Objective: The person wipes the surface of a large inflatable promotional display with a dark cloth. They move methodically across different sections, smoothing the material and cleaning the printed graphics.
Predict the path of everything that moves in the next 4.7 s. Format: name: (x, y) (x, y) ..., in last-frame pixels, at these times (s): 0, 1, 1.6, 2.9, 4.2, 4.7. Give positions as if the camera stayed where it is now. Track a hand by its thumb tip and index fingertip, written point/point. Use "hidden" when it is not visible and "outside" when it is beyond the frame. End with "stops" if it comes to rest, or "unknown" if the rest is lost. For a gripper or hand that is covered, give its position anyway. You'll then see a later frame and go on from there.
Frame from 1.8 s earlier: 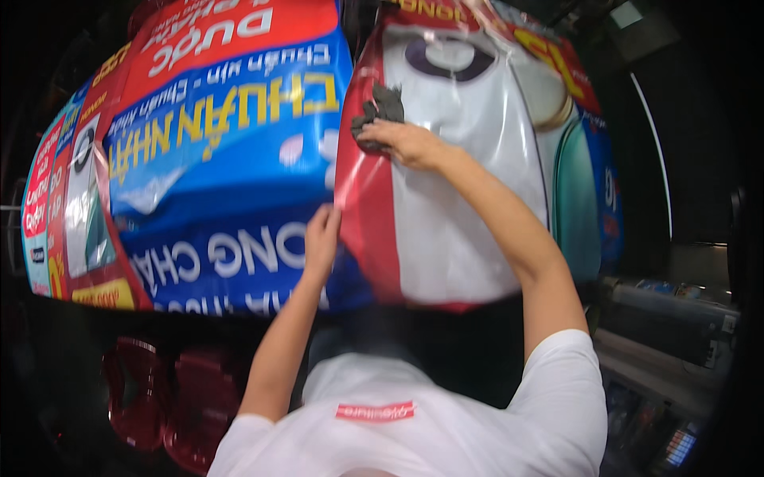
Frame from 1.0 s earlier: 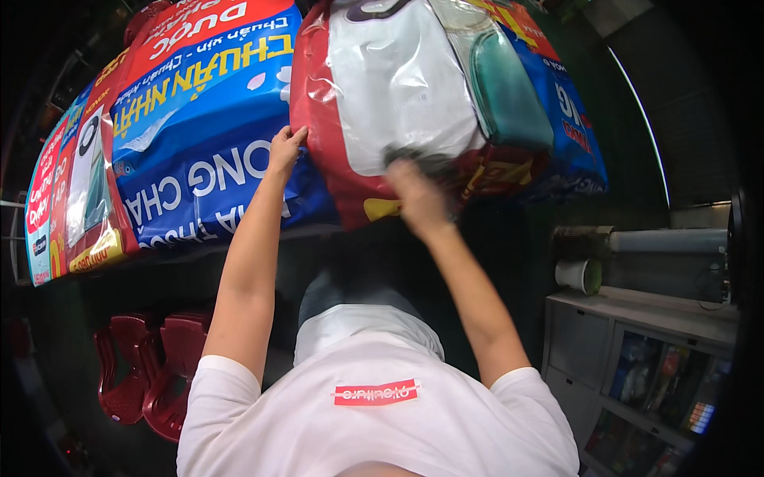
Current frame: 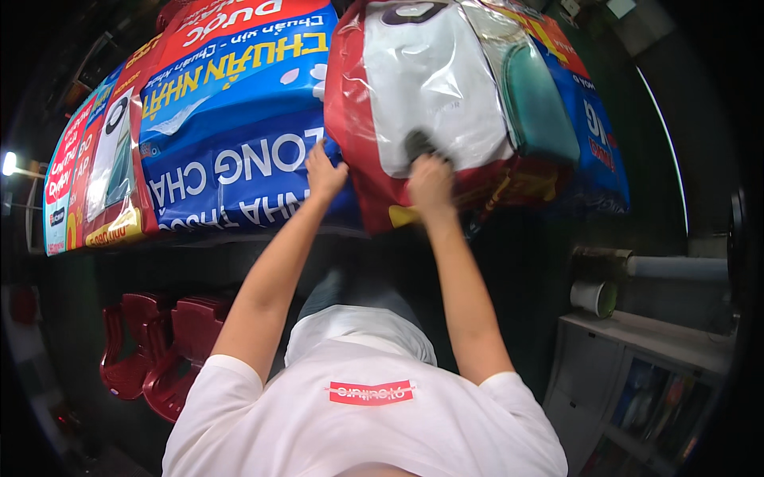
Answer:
dark grey cloth: (423, 148) (421, 228) (450, 296) (224, 192) (167, 113) (216, 71)
left hand: (340, 163)/(322, 137) (328, 135)/(317, 126) (305, 144)/(305, 135) (226, 226)/(204, 219) (199, 218)/(185, 207) (195, 220)/(182, 209)
right hand: (417, 170)/(409, 158) (421, 252)/(414, 244) (459, 293)/(456, 286) (215, 219)/(204, 202) (160, 133)/(151, 132) (228, 76)/(216, 73)

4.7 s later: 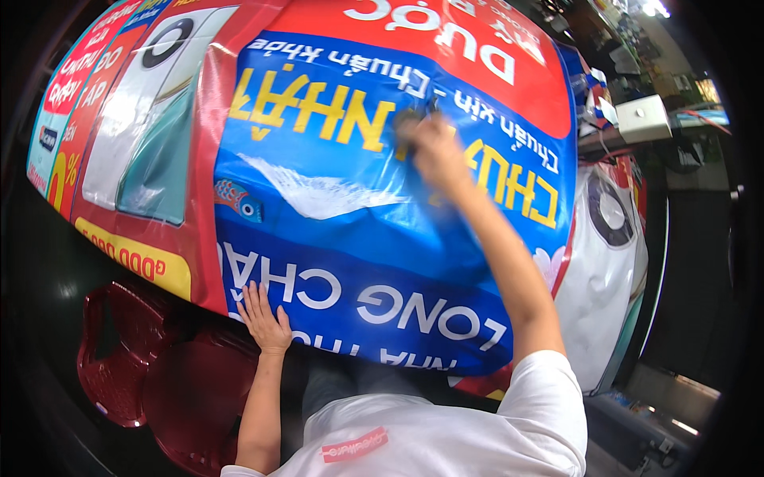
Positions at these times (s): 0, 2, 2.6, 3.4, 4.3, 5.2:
dark grey cloth: (409, 129) (493, 223) (483, 222) (354, 229) (488, 312) (334, 292)
left hand: (279, 307)/(259, 285) (270, 304)/(255, 282) (270, 303)/(256, 280) (272, 294)/(258, 273) (268, 287)/(254, 267) (269, 298)/(260, 276)
right hand: (423, 153)/(411, 136) (500, 236)/(493, 219) (504, 229)/(492, 216) (384, 252)/(371, 242) (468, 333)/(474, 320) (317, 309)/(304, 293)

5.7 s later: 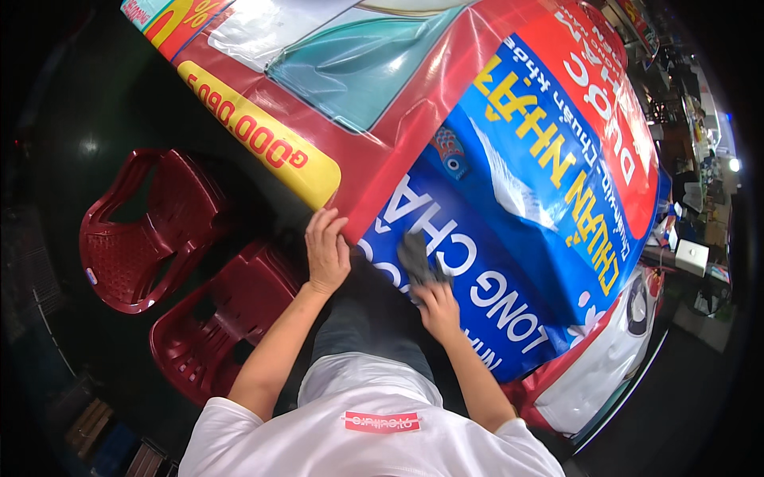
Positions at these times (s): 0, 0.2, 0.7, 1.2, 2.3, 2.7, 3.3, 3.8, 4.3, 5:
dark grey cloth: (419, 261) (440, 298) (409, 207) (333, 19) (303, 35) (201, 48) (189, 130) (301, 12) (261, 65) (396, 22)
left hand: (344, 238)/(349, 221) (357, 225)/(360, 203) (339, 199)/(342, 185) (244, 82)/(239, 63) (215, 65)/(222, 47) (210, 69)/(205, 46) (180, 38)/(190, 33) unknown
right hand: (423, 300)/(416, 285) (443, 314)/(446, 296) (470, 199)/(464, 194) (349, 13)/(344, 19) (315, 58)/(310, 44) (206, 51)/(194, 48) (203, 128)/(188, 130) (295, 25)/(297, 14) (268, 44)/(266, 35) (369, 32)/(378, 15)

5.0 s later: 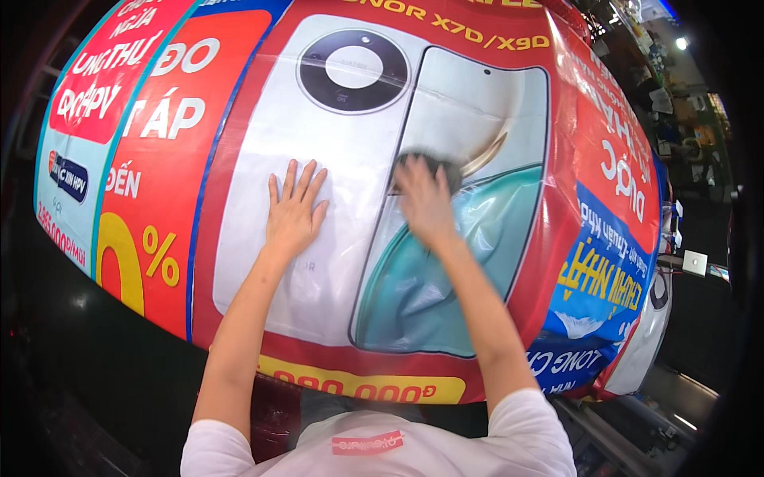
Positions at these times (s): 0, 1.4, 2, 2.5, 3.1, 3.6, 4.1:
dark grey cloth: (427, 174) (431, 184) (502, 99) (515, 82) (441, 72) (456, 72) (464, 65)
left hand: (322, 203)/(322, 171) (385, 147)/(386, 113) (352, 169)/(357, 136) unknown
right hand: (401, 199)/(399, 168) (449, 227)/(452, 226) (494, 141)/(494, 128) (510, 122)/(508, 121) (425, 93)/(433, 74) (437, 62)/(457, 56) (436, 54)/(455, 45)

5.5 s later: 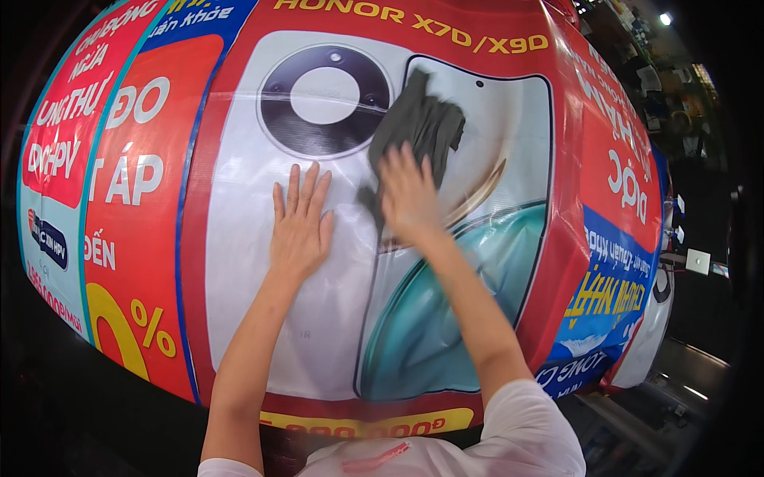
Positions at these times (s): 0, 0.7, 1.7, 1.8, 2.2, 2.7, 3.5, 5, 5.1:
dark grey cloth: (415, 138) (473, 107) (399, 358) (432, 333) (473, 340) (360, 339) (305, 375) (232, 284) (205, 335)
left hand: (328, 215)/(324, 174) (298, 206)/(291, 169) (307, 190)/(310, 163) (307, 188)/(309, 162) (304, 186)/(307, 160) (326, 207)/(323, 169) (308, 316)/(303, 284) (178, 368)/(167, 354) (152, 357)/(138, 344)
right hand: (382, 195)/(380, 162) (455, 105)/(474, 92) (399, 382)/(403, 356) (421, 345)/(431, 319) (447, 379)/(463, 358) (340, 383)/(340, 357) (311, 413)/(301, 396) (228, 319)/(216, 297) (206, 360)/(191, 343)

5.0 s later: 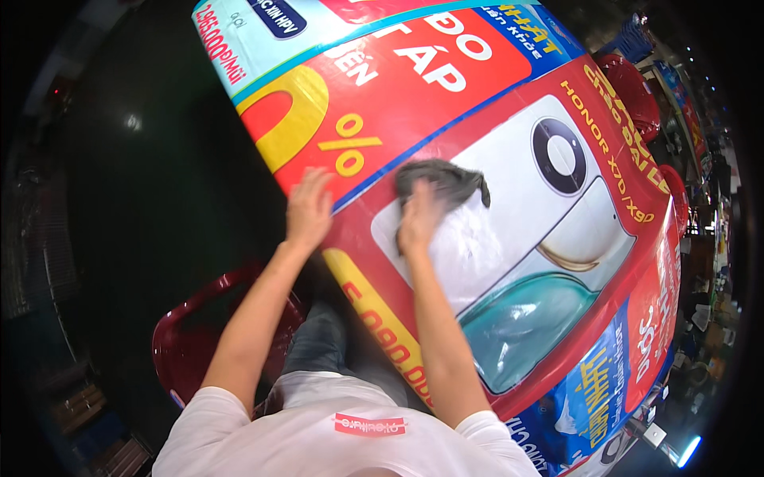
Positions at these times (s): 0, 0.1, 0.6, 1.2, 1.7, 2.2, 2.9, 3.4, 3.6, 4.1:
dark grey cloth: (437, 186) (372, 194) (404, 95) (456, 48) (463, 48) (356, 104) (378, 37) (369, 88) (512, 59) (436, 107)
left hand: (328, 190)/(332, 173) (296, 164)/(296, 144) (291, 164)/(298, 137) (303, 218)/(324, 203) (297, 216)/(317, 208) (300, 144)/(320, 130) (300, 151)/(318, 138) (298, 150)/(315, 139) (297, 149)/(313, 138) (294, 145)/(312, 133)
right hand: (404, 202)/(411, 182) (348, 209)/(349, 188) (412, 103)/(410, 89) (420, 43)/(424, 34) (459, 55)/(464, 46) (368, 111)/(365, 90) (388, 40)/(383, 27) (389, 94)/(378, 79) (513, 70)/(518, 60) (452, 118)/(452, 98)

